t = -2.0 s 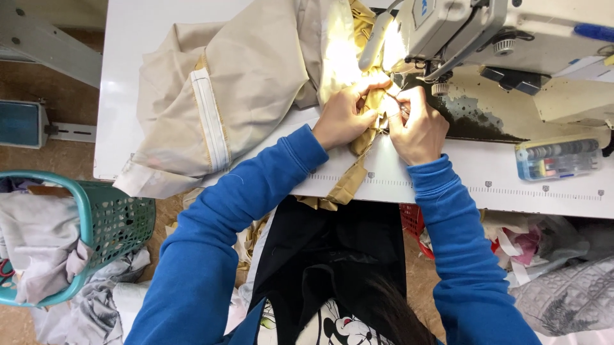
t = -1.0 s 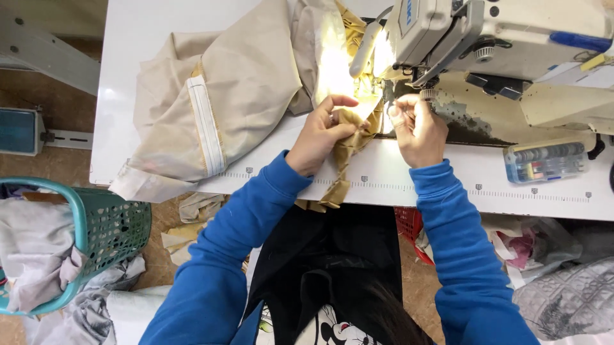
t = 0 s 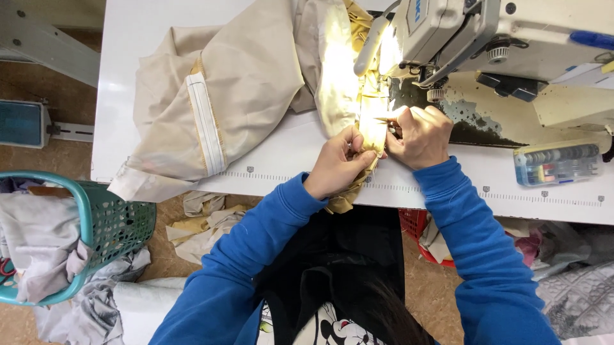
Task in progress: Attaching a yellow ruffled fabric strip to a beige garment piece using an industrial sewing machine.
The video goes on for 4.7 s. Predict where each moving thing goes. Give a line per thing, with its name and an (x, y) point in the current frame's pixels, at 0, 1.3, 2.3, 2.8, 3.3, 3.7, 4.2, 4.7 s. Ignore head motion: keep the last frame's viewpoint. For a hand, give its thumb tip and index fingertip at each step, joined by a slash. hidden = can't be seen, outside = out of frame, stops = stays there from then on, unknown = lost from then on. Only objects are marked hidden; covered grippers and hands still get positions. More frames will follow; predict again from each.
beige garment piece with yellow lining: (238, 94) (242, 94) (240, 73) (247, 63) (247, 63) (246, 59) (249, 51) (241, 72)
yellow ruffled fabric strip: (357, 182) (363, 187) (281, 183) (289, 158) (289, 158) (289, 158) (289, 158) (296, 163)
metal thread snips: (388, 122) (377, 118) (370, 131) (386, 134) (387, 134) (389, 135) (391, 117) (446, 107)
left hand: (374, 150)/(361, 148) (388, 158)/(373, 150) (344, 126)/(343, 118) (354, 101)/(368, 95) (354, 105)/(365, 102) (353, 100)/(366, 97) (350, 73)/(360, 77) (322, 93)/(339, 80)
right hand: (388, 124)/(401, 123) (390, 116)/(396, 126) (364, 115)/(372, 108) (378, 101)/(382, 100) (377, 109)/(376, 104) (373, 122)/(374, 103) (374, 114)/(383, 86) (422, 104)/(435, 95)

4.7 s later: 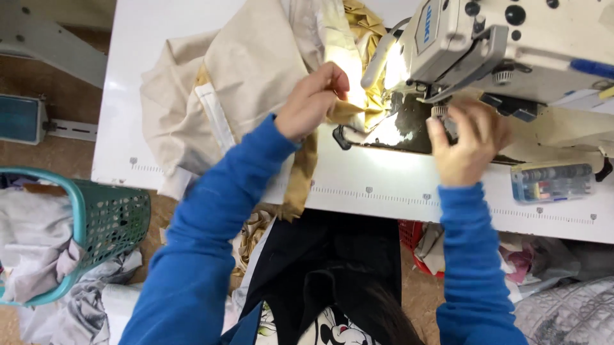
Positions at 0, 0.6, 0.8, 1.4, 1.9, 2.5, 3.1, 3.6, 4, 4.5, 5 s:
beige garment piece with yellow lining: (251, 81) (230, 123) (221, 116) (198, 138) (237, 145) (205, 128) (220, 156) (235, 139) (256, 120) (236, 100) (245, 89)
yellow ruffled fabric strip: (302, 172) (315, 217) (292, 197) (260, 235) (324, 212) (304, 197) (343, 269) (365, 276) (364, 219) (366, 218) (379, 218)
metal thread snips: (447, 123) (477, 120) stops
left hand: (329, 104)/(346, 93) (191, 222)/(175, 180) (162, 219)/(175, 201) (183, 172)/(137, 143) (239, 78)/(234, 47) (285, 157)/(291, 142) (337, 228)/(337, 229) (349, 188)/(358, 168) (283, 78)/(285, 65) (329, 102)/(328, 94) (321, 87)/(332, 77)
right hand: (425, 119)/(438, 111) (339, 178)/(324, 158) (297, 119)/(277, 95) (255, 197)/(267, 160) (335, 162)/(325, 139) (296, 191)/(297, 171) (343, 226)/(353, 223) (364, 243)/(361, 237) (354, 157)/(350, 154) (348, 160)/(337, 152) (366, 152)/(359, 146)

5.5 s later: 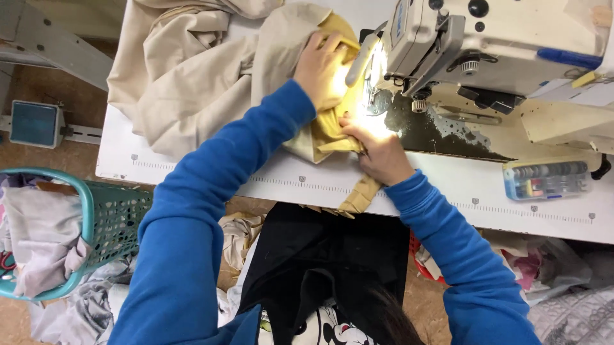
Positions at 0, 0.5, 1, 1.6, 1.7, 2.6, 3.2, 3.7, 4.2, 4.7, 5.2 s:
beige garment piece with yellow lining: (245, 81) (250, 102) (240, 122) (240, 122) (240, 122) (252, 95) (247, 76) (239, 93) (246, 106) (242, 103) (241, 53)
yellow ruffled fabric strip: (361, 195) (410, 173) (361, 184) (368, 197) (367, 196) (348, 184) (344, 177) (346, 182) (348, 184) (348, 188) (443, 235)
left hand: (349, 79)/(353, 54) (361, 132)/(359, 123) (360, 183)/(360, 184) (355, 198)/(362, 189) (355, 196)/(363, 188) (371, 132)/(370, 129) (362, 114)/(362, 113) (367, 110)/(364, 106) (367, 108)/(366, 103) (349, 128)/(334, 126) (295, 139)/(297, 105)
right hand: (359, 147)/(343, 129) (401, 153)/(379, 156) (369, 190)/(375, 162) (375, 173)/(375, 176) (376, 171)/(371, 173) (380, 121)/(389, 113) (361, 126)/(372, 108) (363, 113)/(373, 99) (370, 115)/(376, 104) (358, 177)/(348, 161) (493, 307)/(471, 289)

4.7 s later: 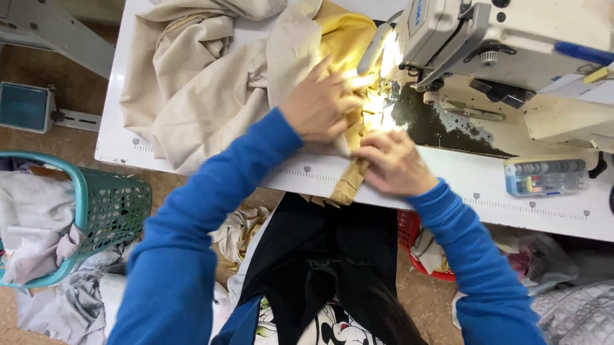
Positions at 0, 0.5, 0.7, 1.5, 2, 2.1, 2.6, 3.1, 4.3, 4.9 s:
beige garment piece with yellow lining: (249, 86) (250, 35) (251, 27) (254, 82) (252, 84) (253, 83) (260, 71) (250, 57) (260, 83) (260, 82)
yellow ruffled fabric strip: (352, 177) (447, 224) (383, 178) (440, 153) (370, 175) (373, 175) (369, 182) (368, 177) (383, 185) (371, 170)
left hand: (357, 116)/(342, 114) (303, 125)/(305, 91) (285, 105)/(296, 112) (359, 190)/(357, 188) (361, 199)/(351, 196) (361, 200)/(353, 195) (374, 137)/(381, 125) (377, 99)/(378, 95) (349, 183)/(349, 177) (354, 188)/(364, 190)
right hand: (364, 166)/(355, 149) (494, 293)/(472, 276) (423, 260)/(417, 246) (476, 153)/(466, 157) (369, 180)/(370, 172) (373, 180)/(373, 172) (374, 179)/(372, 173) (378, 154)/(371, 140) (393, 183)/(375, 179) (372, 176)/(367, 164)

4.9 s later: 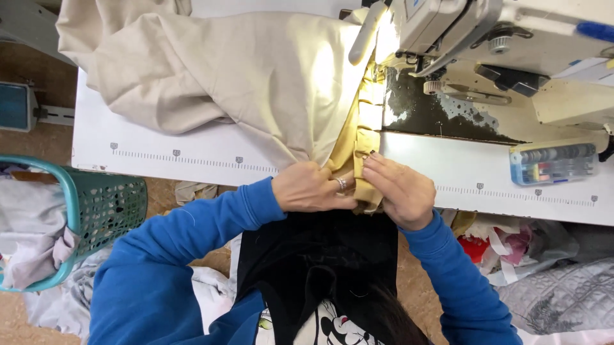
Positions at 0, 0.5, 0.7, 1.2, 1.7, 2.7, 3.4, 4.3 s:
beige garment piece with yellow lining: (240, 81) (235, 78) (234, 80) (234, 72) (223, 53) (203, 61) (233, 87) (229, 77)
yellow ruffled fabric strip: (367, 168) (394, 170) (366, 173) (365, 178) (366, 174) (412, 166) (426, 167) (364, 175)
left hand: (350, 189)/(361, 192) (361, 196)/(361, 189) (351, 201)/(356, 190) (360, 145)/(364, 136) (368, 101)/(366, 92) (238, 96)/(247, 99) (359, 216)/(347, 206) (365, 121)/(364, 115)
right hand: (368, 179)/(363, 167) (404, 184)/(394, 155) (354, 192)/(359, 168) (358, 186)/(361, 164) (385, 151)/(362, 134) (408, 138)/(415, 130) (428, 149)/(425, 142) (374, 164)/(358, 161)

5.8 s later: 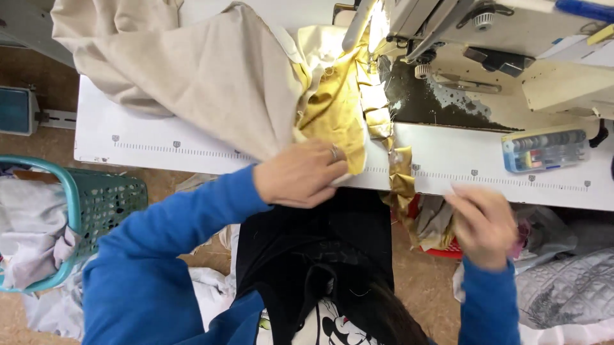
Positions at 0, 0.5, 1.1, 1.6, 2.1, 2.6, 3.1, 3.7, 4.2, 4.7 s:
beige garment piece with yellow lining: (225, 81) (220, 83) (219, 76) (214, 46) (209, 42) (211, 53) (202, 43) (223, 92) (222, 75) (213, 54)
yellow ruffled fabric strip: (400, 168) (417, 146) (366, 161) (365, 152) (425, 209) (370, 164) (422, 147) (368, 160) (354, 173) (359, 153)
left hand: (335, 184)/(338, 170) (358, 173)/(362, 167) (359, 138)/(349, 133) (357, 87)/(357, 84) (309, 133)/(274, 92) (301, 138)/(303, 123) (286, 144)/(276, 112) (350, 192)/(344, 193) (361, 138)/(361, 128) (362, 91)/(360, 89)
right hand: (461, 194)/(443, 193) (385, 130)/(385, 119) (376, 137)/(357, 137) (360, 121)/(358, 105) (457, 267)/(443, 249) (419, 172)/(393, 170) (434, 119)/(443, 111) (369, 182)/(367, 155) (362, 158)/(353, 155) (373, 127)/(360, 114)

